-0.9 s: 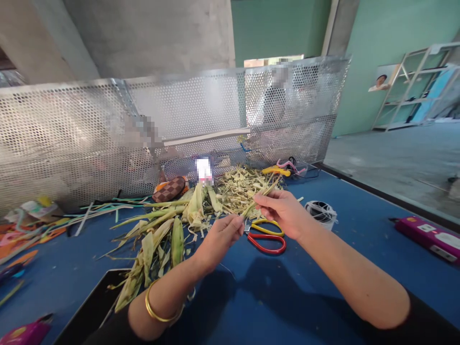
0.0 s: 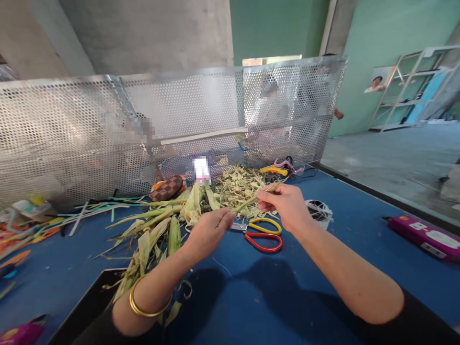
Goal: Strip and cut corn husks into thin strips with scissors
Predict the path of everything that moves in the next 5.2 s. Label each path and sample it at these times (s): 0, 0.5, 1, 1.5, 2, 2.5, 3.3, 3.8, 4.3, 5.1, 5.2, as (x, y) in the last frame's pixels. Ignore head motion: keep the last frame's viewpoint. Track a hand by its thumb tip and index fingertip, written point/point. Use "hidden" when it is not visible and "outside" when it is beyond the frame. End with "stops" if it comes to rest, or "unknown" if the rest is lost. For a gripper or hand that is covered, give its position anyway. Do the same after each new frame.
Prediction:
bundle of thin corn husk strips: (247, 203) (245, 207) (233, 215) (234, 220) (231, 224) (228, 222) (204, 211) (156, 208) (166, 215) (193, 229) (195, 232)
scissors with red and yellow handles: (259, 232) (259, 232) (259, 232) (259, 232) (259, 232) (259, 232) (259, 232) (259, 232) (259, 232) (225, 255) (224, 258)
fan-shaped whole corn husk: (198, 201) (198, 201) (198, 201) (198, 201) (198, 201) (198, 201) (198, 201) (192, 207) (188, 229) (177, 214) (177, 214)
left hand: (234, 213)/(227, 229) (235, 217)/(227, 233) (225, 208)/(235, 232) (236, 218)/(243, 227) (237, 224)/(240, 236) (235, 222)/(237, 233) (212, 201)/(217, 212) (161, 178)/(160, 182) (171, 180)/(172, 184) (206, 195)/(207, 202) (208, 196)/(209, 203)
right hand: (255, 192)/(259, 194) (255, 197)/(259, 197) (254, 200)/(258, 199) (232, 220)/(238, 220) (234, 222)/(241, 221) (243, 212)/(236, 202) (240, 200)/(234, 193) (191, 192)/(202, 191) (179, 207)/(181, 202) (245, 259)/(238, 254) (254, 245)/(247, 240)

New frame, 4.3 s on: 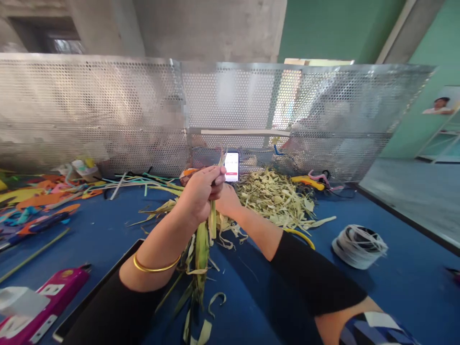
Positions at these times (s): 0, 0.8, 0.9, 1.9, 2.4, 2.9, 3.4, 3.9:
bundle of thin corn husk strips: (214, 203) (237, 224) (238, 227) (240, 231) (247, 254) (244, 260) (242, 265) (237, 247)
scissors with red and yellow handles: (296, 237) (264, 259) stops
white spool of thin line: (359, 246) (359, 246) (359, 246) (359, 246) (359, 246) (359, 246) (319, 245) (342, 254)
fan-shaped whole corn husk: (221, 220) (218, 200) stops
left hand: (223, 169)/(226, 174) (253, 192)/(255, 199) (254, 194)/(256, 201) (260, 198)/(262, 206) (272, 224)/(275, 231) unknown
right hand: (212, 197)/(212, 191) (276, 266)/(268, 259) (288, 255)/(278, 248) (330, 229)/(327, 236) (313, 256)/(307, 258) (280, 310)/(276, 315) (311, 233)/(327, 228) (332, 237)/(341, 236)

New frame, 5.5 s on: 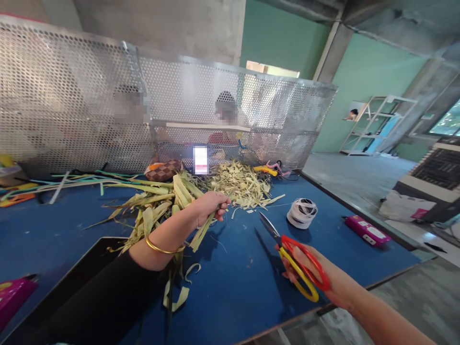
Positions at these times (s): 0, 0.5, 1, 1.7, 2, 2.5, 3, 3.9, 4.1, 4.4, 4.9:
bundle of thin corn husk strips: (206, 226) (206, 226) (200, 228) (213, 247) (212, 252) (214, 248) (231, 237) (235, 229) (223, 217) (221, 218) (241, 229)
scissors with red and yellow handles: (295, 257) (282, 237) (286, 246) (289, 239) stops
left hand: (230, 200)/(229, 203) (232, 203)/(230, 205) (232, 200)/(229, 205) (232, 213)/(231, 221) (230, 219)/(234, 224) (236, 220)/(236, 231) (237, 235)/(240, 247) (234, 230)/(238, 238) (229, 213)/(231, 221) (227, 213)/(228, 219) (243, 226)/(245, 235)
right hand: (290, 246)/(283, 256) (267, 227)/(273, 236) (286, 244)/(284, 240) (239, 213)/(242, 222) (243, 211)/(247, 219) (252, 204)/(254, 212) (248, 210)/(252, 217) (245, 213)/(251, 221) (238, 219)/(242, 229) (240, 229)/(242, 241) (243, 220)/(250, 229)

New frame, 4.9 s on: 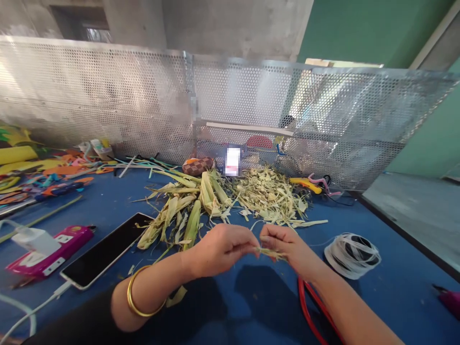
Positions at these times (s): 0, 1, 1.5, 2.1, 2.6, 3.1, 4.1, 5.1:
bundle of thin corn husk strips: (253, 250) (253, 253) (237, 229) (237, 243) (232, 225) (247, 235) (224, 268) (222, 273)
left hand: (256, 248)/(257, 259) (253, 251)/(254, 260) (244, 225)/(244, 234) (242, 247)/(242, 254) (241, 224)/(241, 234) (251, 237)/(252, 248) (244, 229)/(248, 230) (247, 238)/(245, 231)
right hand: (258, 240)/(266, 253) (261, 235)/(269, 249) (252, 237)/(256, 249) (259, 248)/(266, 264) (247, 244)/(250, 259) (258, 237)/(262, 250) (253, 241)/(248, 240) (254, 242)/(256, 252)

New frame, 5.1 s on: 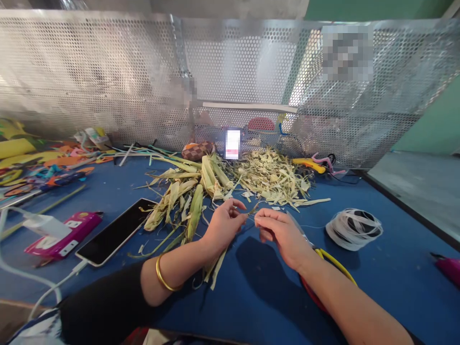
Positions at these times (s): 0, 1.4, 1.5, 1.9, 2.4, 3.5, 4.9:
left hand: (249, 216)/(246, 210) (254, 227)/(252, 232) (254, 227)/(253, 232) (256, 228)/(255, 236) (255, 228)/(254, 236) (255, 237)/(255, 243) (255, 221)/(254, 227)
right hand: (255, 219)/(258, 228) (263, 223)/(259, 219) (266, 222)/(268, 227) (255, 215)/(260, 225) (254, 208)/(259, 219) (253, 211)/(253, 215) (255, 219)/(258, 227)

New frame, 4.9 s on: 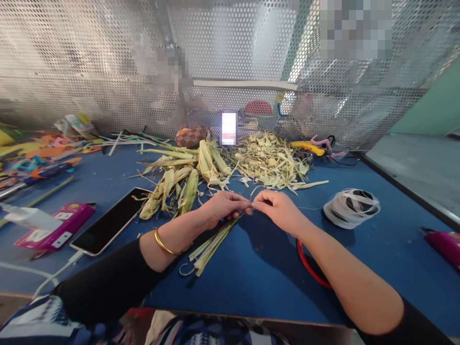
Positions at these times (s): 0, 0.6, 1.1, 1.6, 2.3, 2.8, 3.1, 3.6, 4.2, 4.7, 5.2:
bundle of thin corn husk strips: (218, 239) (218, 236) (222, 241) (225, 242) (220, 240) (226, 238) (226, 236) (227, 240) (232, 239) stops
left hand: (253, 205)/(252, 211) (250, 211)/(246, 209) (248, 211)/(245, 208) (248, 212)/(245, 208) (244, 205)/(245, 207) (245, 203)/(245, 205) (241, 199)/(242, 203) (234, 201)/(233, 208) (242, 189)/(239, 197) (241, 192)/(238, 202) (242, 193)/(242, 202)
right hand: (252, 203)/(256, 211) (253, 203)/(245, 187) (250, 210)/(242, 201) (253, 211)/(244, 202) (249, 208)/(243, 204) (247, 204)/(247, 207) (250, 200)/(250, 203) (250, 198)/(251, 206) (250, 199)/(253, 207) (249, 204)/(252, 214) (252, 198)/(253, 205)

